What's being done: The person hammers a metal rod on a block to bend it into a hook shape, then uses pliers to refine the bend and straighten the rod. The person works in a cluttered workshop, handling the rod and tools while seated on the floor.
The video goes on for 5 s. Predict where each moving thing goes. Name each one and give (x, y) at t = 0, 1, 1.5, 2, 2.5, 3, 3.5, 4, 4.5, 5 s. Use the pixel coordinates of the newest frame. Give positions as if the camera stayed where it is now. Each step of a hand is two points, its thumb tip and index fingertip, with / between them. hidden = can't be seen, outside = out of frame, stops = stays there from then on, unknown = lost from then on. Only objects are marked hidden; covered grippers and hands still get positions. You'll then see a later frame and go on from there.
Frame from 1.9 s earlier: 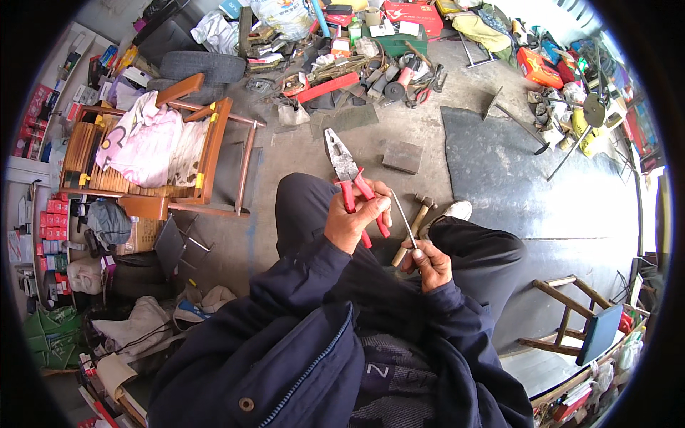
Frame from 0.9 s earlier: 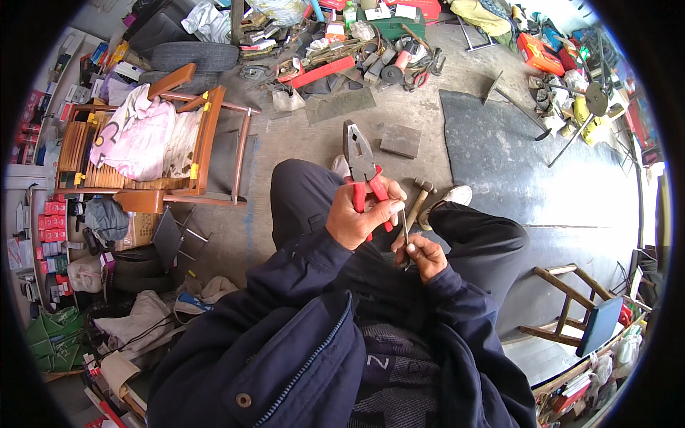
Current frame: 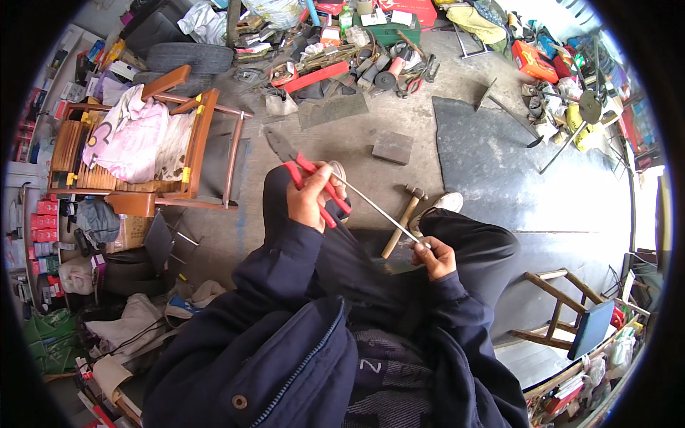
red-handled pliers: (300, 171) (365, 209) (374, 222) (329, 189) (329, 160) (361, 73) (354, 79) (357, 75) (361, 78) (364, 81)
thin hooked metal rod: (385, 215) (412, 221) (440, 227) (441, 221) (449, 222) (443, 210) (468, 156) (443, 157) (462, 147) (451, 152)
left hand: (325, 169)/(330, 169) (394, 225)/(396, 223) (400, 241)/(402, 240) (357, 202)/(360, 201) (351, 168)/(354, 169) (382, 84)/(386, 87) (369, 85)/(375, 89) (365, 81)/(371, 87) (369, 85)/(375, 91) (377, 89)/(381, 94)
right hand: (419, 245)/(412, 247) (428, 220)/(406, 225) (455, 220)/(447, 218) (461, 222)/(455, 218) (452, 219)/(445, 215) (453, 209)/(445, 211) (473, 150)/(468, 158) (443, 152)/(441, 157) (451, 141)/(448, 145) (449, 145)/(445, 149)

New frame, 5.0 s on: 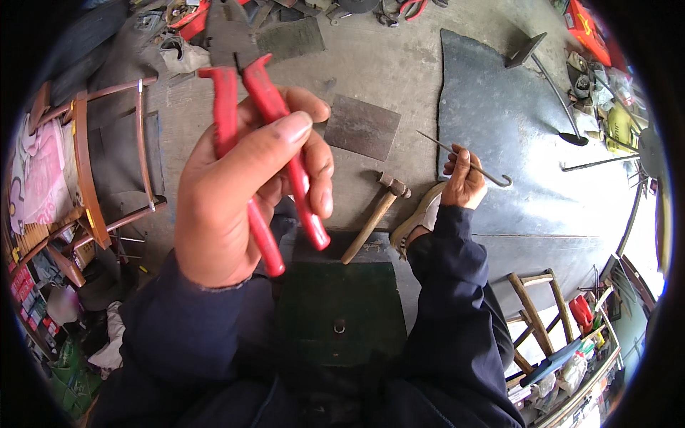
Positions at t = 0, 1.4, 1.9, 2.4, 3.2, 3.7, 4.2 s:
red-handled pliers: (243, 81) (161, 102) (197, 88) (320, 331) outside outside outside
thin hooked metal rod: (464, 160) (470, 162) (479, 150) (474, 337) outside outside outside
left hand: (291, 116)/(316, 109) (196, 113)/(240, 99) (246, 112)/(275, 117) (375, 361)/(379, 341) outside outside outside
right hand: (465, 150)/(455, 146) (427, 134)/(419, 128) (444, 126)/(433, 123) (501, 330)/(478, 334) (422, 427)/outside outside outside

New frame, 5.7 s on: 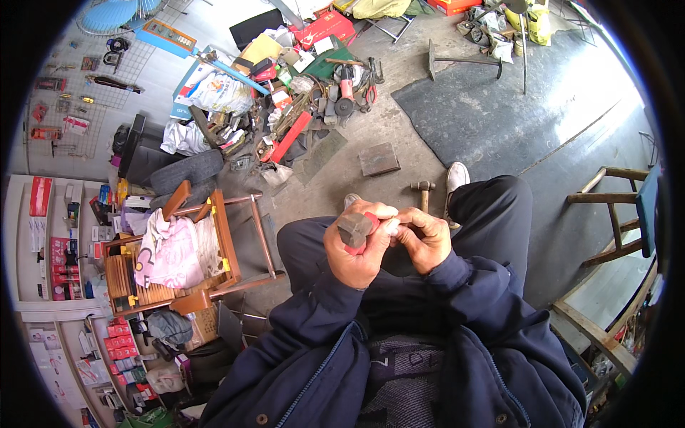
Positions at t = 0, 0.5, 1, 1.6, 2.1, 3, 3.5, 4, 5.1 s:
red-handled pliers: (356, 232) (345, 221) (343, 214) (330, 209) (329, 204) (330, 201) (330, 202) (329, 202) (310, 212)
thin hooked metal rod: (396, 229) (392, 229) (392, 226) (384, 232) (383, 236) (385, 240) (386, 243) (385, 243) (361, 224)
left hand: (392, 223)/(387, 216) (379, 216)/(378, 206) (376, 213)/(375, 204) (361, 205)/(365, 205) (353, 205)/(357, 198) (360, 205)/(361, 194) (362, 206)/(359, 196) (358, 205)/(357, 199) (329, 204)/(333, 205)
right hand: (392, 230)/(390, 223) (390, 232)/(394, 228) (389, 234)/(397, 230) (382, 240)/(393, 238) (381, 241)/(384, 240) (384, 233)/(380, 238) (385, 234)/(378, 241) (385, 236)/(376, 246) (400, 240)/(382, 248)

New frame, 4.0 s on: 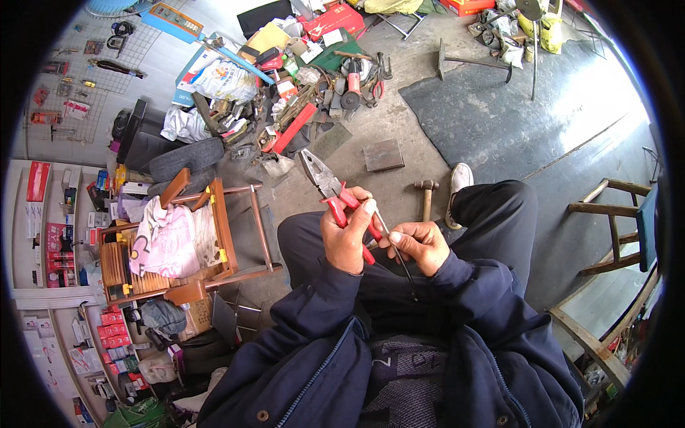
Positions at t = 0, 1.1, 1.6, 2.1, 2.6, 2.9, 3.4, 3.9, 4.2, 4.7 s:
red-handled pliers: (337, 198) (316, 207) (316, 209) (326, 210) (314, 215) (321, 216) (376, 227) (411, 222) (419, 226) (415, 231)
thin hooked metal rod: (393, 243) (369, 221) (374, 226) (376, 229) (381, 242) (383, 239) (413, 218) (423, 210) (433, 217) (430, 216)
left hand: (368, 202)/(367, 196) (336, 199)/(340, 201) (334, 202)/(340, 203) (339, 204)/(347, 206) (330, 208)/(335, 208) (336, 208)/(341, 210) (386, 221)/(393, 218) (420, 249)/(402, 220) (429, 257)/(410, 222) (421, 255)/(411, 228)
right hand: (393, 235)/(383, 245) (407, 240)/(388, 247) (410, 241)/(386, 243) (404, 250)/(393, 252) (405, 257)/(395, 265) (408, 253)/(401, 263) (422, 238)/(419, 242) (421, 230)/(422, 231) (424, 229)/(426, 226) (424, 232)/(422, 232)

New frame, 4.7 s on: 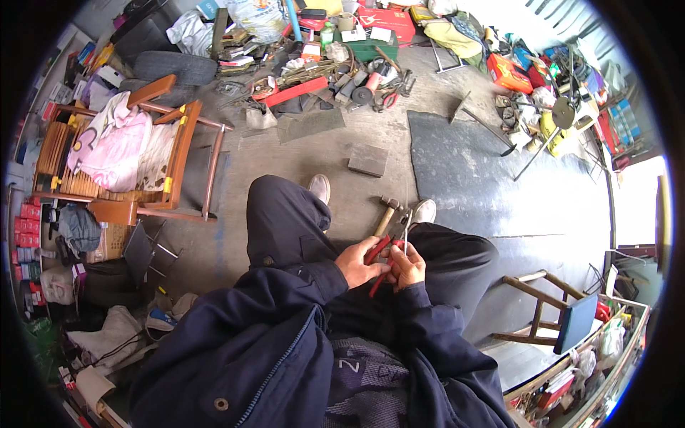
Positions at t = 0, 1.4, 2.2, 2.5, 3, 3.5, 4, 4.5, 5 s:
red-handled pliers: (389, 243) (408, 255) (529, 318) (575, 418) hidden hidden hidden hidden hidden
thin hooked metal rod: (407, 235) (381, 236) (393, 203) (396, 207) (396, 207) (407, 220) (407, 222) (412, 225) (421, 244)
left hand: (388, 267)/(385, 238) (387, 237)/(392, 250) (394, 201)/(393, 218) (398, 208)/(395, 224) (395, 215)/(390, 229) (407, 227)/(404, 244) (409, 227)/(406, 244) (418, 222)/(426, 242) (413, 262)/(420, 260)
right hand: (396, 247)/(393, 246) (402, 256)/(387, 253) (510, 322)/(522, 311) (569, 427)/(574, 415) outside (443, 318)/(439, 317) (451, 321)/(447, 319) (540, 331)/(536, 326) (425, 258)/(417, 251)

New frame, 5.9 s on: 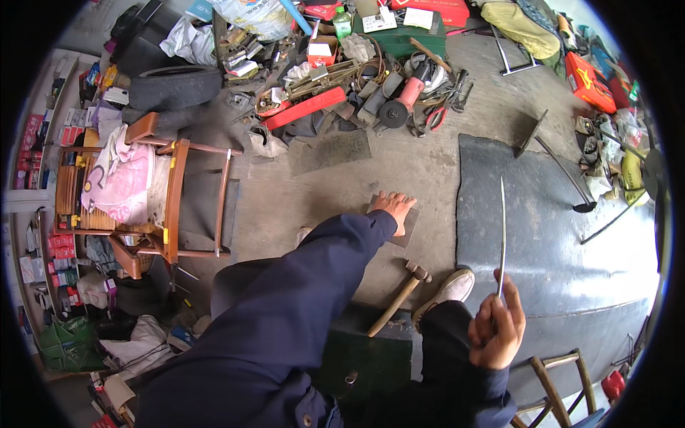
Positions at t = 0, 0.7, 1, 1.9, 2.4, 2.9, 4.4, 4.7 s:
thin hooked metal rod: (503, 259) (489, 255) (484, 252) (463, 247) (451, 248) (448, 245) (458, 247) (424, 231)
rectangular metal block: (396, 221) (383, 249) (389, 252) (367, 268) (380, 274) (356, 279) (358, 260) (352, 255)
left hand: (401, 230)/(410, 204) (378, 273)/(385, 265) (396, 244)/(400, 231) (368, 261)/(374, 239) (379, 270)/(383, 264) (360, 267)/(361, 259) (372, 267)/(337, 268) (361, 262)/(334, 254)
right hand: (501, 301)/(501, 274) (489, 297)/(487, 273) (485, 294)/(482, 272) (465, 289)/(463, 270) (453, 284)/(452, 267) (450, 284)/(449, 265) (460, 286)/(460, 262) (432, 266)/(430, 246)

